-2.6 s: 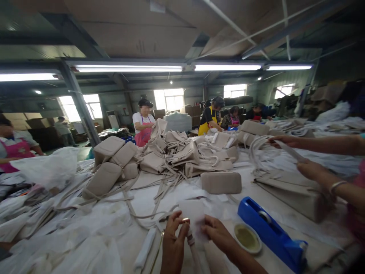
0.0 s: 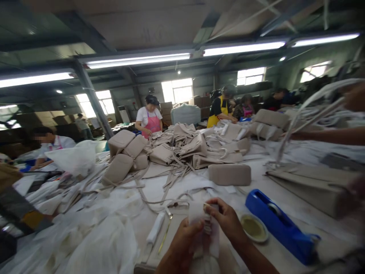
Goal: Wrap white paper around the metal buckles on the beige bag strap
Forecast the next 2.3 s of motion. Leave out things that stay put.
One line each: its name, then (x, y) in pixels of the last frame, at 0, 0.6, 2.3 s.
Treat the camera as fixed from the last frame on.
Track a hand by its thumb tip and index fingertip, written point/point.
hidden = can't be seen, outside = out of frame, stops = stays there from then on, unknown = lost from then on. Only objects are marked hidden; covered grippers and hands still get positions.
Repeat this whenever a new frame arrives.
beige bag strap with metal buckle: (207, 218) (210, 215) (213, 212)
white wrapping paper: (201, 225) (207, 224) (207, 217)
left hand: (207, 222)/(211, 219) (212, 220)/(213, 224) (213, 213)/(219, 222)
right hand: (208, 207)/(208, 207) (210, 206)/(211, 206) (214, 213)/(215, 214)

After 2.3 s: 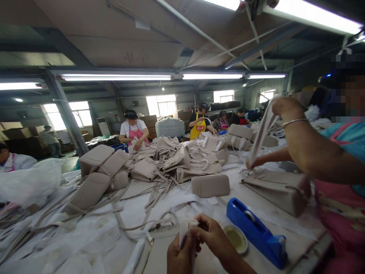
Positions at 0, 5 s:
right hand: (192, 229)/(194, 230) (268, 230)/(277, 239)

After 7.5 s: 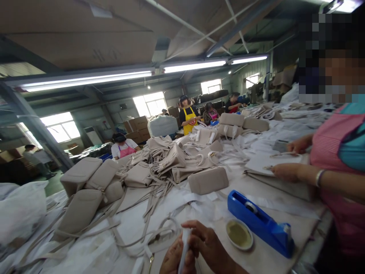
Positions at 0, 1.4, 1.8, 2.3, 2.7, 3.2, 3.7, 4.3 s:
beige bag strap with metal buckle: (185, 244) (196, 263) (189, 262) (182, 265) stops
white wrapping paper: (185, 245) (197, 269) (189, 266) (183, 269) (183, 268) (183, 268) (186, 267) (184, 270)
left hand: (183, 239)/(189, 239) (191, 257)/(203, 269) (188, 265)/(197, 262) (189, 270)/(193, 261) (186, 265)/(188, 263) (191, 273)/(193, 266) outside/(195, 267) outside/(191, 266)
right hand: (188, 237)/(184, 229) (191, 231)/(194, 236) (197, 263)/(194, 259) outside/(187, 264) outside outside outside outside

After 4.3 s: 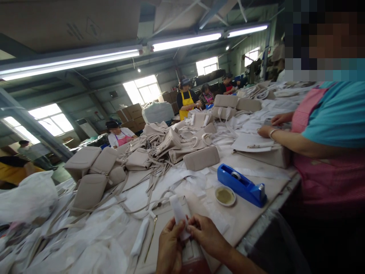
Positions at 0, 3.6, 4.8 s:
beige bag strap with metal buckle: (179, 215) (187, 214) (182, 217)
white wrapping paper: (180, 218) (187, 216) (182, 219)
piece of clear tape: hidden (265, 195) (183, 217)
left hand: (187, 220)/(185, 215) (191, 223)/(193, 230) (184, 224)/(189, 227)
right hand: (189, 228)/(189, 230) (264, 201)/(265, 205) (192, 231)/(182, 221)

